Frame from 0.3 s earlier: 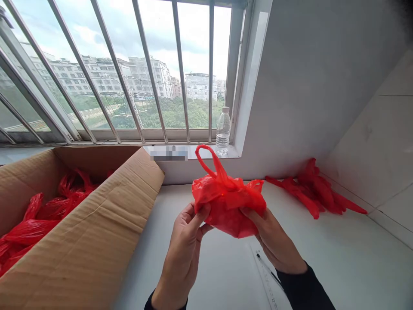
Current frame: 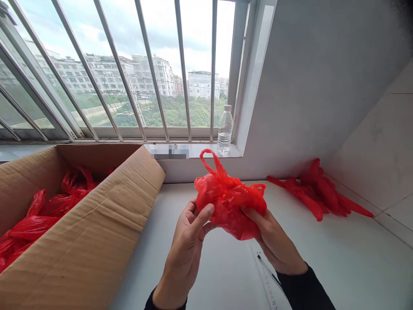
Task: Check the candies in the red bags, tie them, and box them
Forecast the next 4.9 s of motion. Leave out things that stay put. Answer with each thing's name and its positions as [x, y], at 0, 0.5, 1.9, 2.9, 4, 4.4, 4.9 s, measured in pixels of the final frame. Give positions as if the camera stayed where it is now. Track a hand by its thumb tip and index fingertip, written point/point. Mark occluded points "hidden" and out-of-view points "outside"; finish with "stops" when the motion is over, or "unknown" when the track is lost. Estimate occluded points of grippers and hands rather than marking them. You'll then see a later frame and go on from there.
red plastic bag of candies: [230, 205] [231, 207] [243, 224] [231, 222] [223, 238] [233, 248] [234, 235]
left hand: [212, 202]/[214, 193] [212, 201]/[211, 193] [216, 202]/[216, 194] [206, 201]/[208, 203] [204, 213]/[207, 212] [226, 229]/[226, 239] [211, 220]/[220, 215]
right hand: [244, 203]/[236, 197] [246, 202]/[238, 198] [253, 210]/[250, 211] [261, 198]/[259, 203] [250, 228]/[242, 222] [237, 253]/[233, 260] [244, 241]/[240, 213]

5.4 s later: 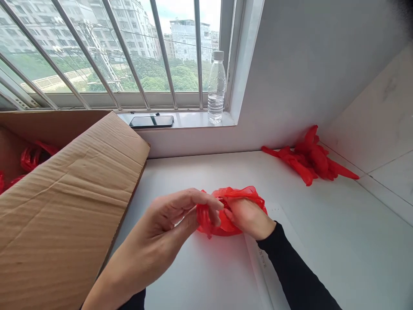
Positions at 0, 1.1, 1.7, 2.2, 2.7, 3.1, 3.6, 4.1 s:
red plastic bag of candies: [226, 214] [214, 219] [219, 213] [224, 221] [222, 215] [220, 214] stops
large red snack packet with gold lettering: hidden [211, 207] [221, 196] [228, 195] [235, 195] [223, 207] stops
left hand: [209, 206]/[224, 216] [190, 200]/[191, 173] [200, 205]/[195, 170] [205, 210]/[205, 184] [201, 206]/[205, 175] [192, 194]/[197, 167] [187, 194]/[189, 163] [188, 193]/[187, 165]
right hand: [228, 207]/[223, 211] [219, 203]/[211, 205] [231, 191]/[223, 195] [234, 210]/[225, 210] [237, 187]/[244, 203] [229, 188]/[231, 203] [229, 187]/[224, 200] [229, 188]/[225, 201]

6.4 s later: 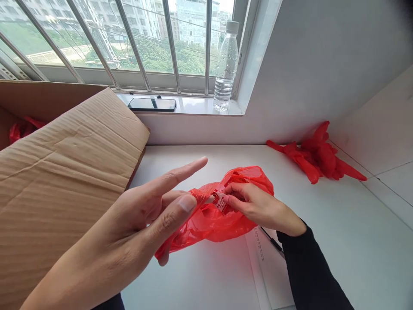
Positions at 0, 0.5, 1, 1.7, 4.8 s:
red plastic bag of candies: [221, 214] [220, 207] [217, 205] [223, 210] [221, 210]
red and white candy packet with round logo: [221, 201] [216, 203] [216, 204] [215, 212] hidden
left hand: [199, 195]/[193, 168] [208, 190]/[205, 164] [199, 180]/[197, 161] [195, 201]/[194, 171] [194, 202]/[192, 168]
right hand: [223, 195]/[222, 205] [225, 205]/[223, 202] [215, 201]/[218, 206] [212, 211]/[213, 221] unknown

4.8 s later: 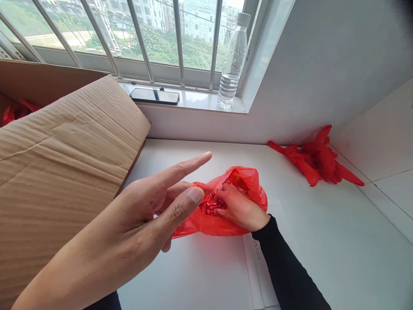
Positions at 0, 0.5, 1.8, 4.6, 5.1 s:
red plastic bag of candies: [224, 207] [222, 206] [221, 206] [211, 209] [221, 206]
red candy packet with white dots: hidden [216, 193] [210, 200] hidden [212, 214]

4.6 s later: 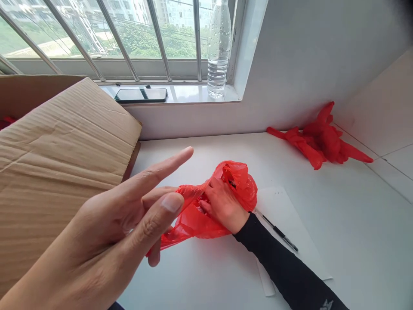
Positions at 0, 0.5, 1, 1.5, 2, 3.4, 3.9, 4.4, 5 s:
small red and white wrapped candy: hidden [202, 212] [202, 212] [202, 212] [202, 212] [207, 194] [205, 191] [205, 189] [209, 196]
right hand: [203, 200]/[202, 195] [215, 188]/[206, 188] [214, 191]/[205, 190] [215, 193]/[206, 191] [219, 192]/[209, 195] [209, 198]/[206, 192] [211, 190]/[208, 186] [210, 186]/[206, 188] [217, 192]/[213, 176]

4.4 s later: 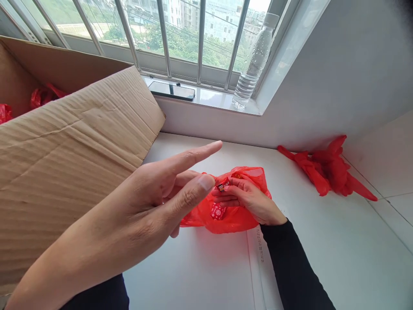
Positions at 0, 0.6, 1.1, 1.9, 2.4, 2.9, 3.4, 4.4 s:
red plastic bag of candies: [228, 204] [229, 203] [225, 190] [254, 219] [256, 250] [286, 263] [258, 257] [234, 216]
left hand: [206, 186]/[213, 150] [216, 192]/[219, 140] [218, 169]/[218, 133] [290, 238]/[298, 207] [259, 179]/[248, 224] unknown
right hand: [223, 185]/[218, 187] [230, 192]/[226, 177] [241, 197]/[237, 184] [258, 234]/[245, 216] unknown

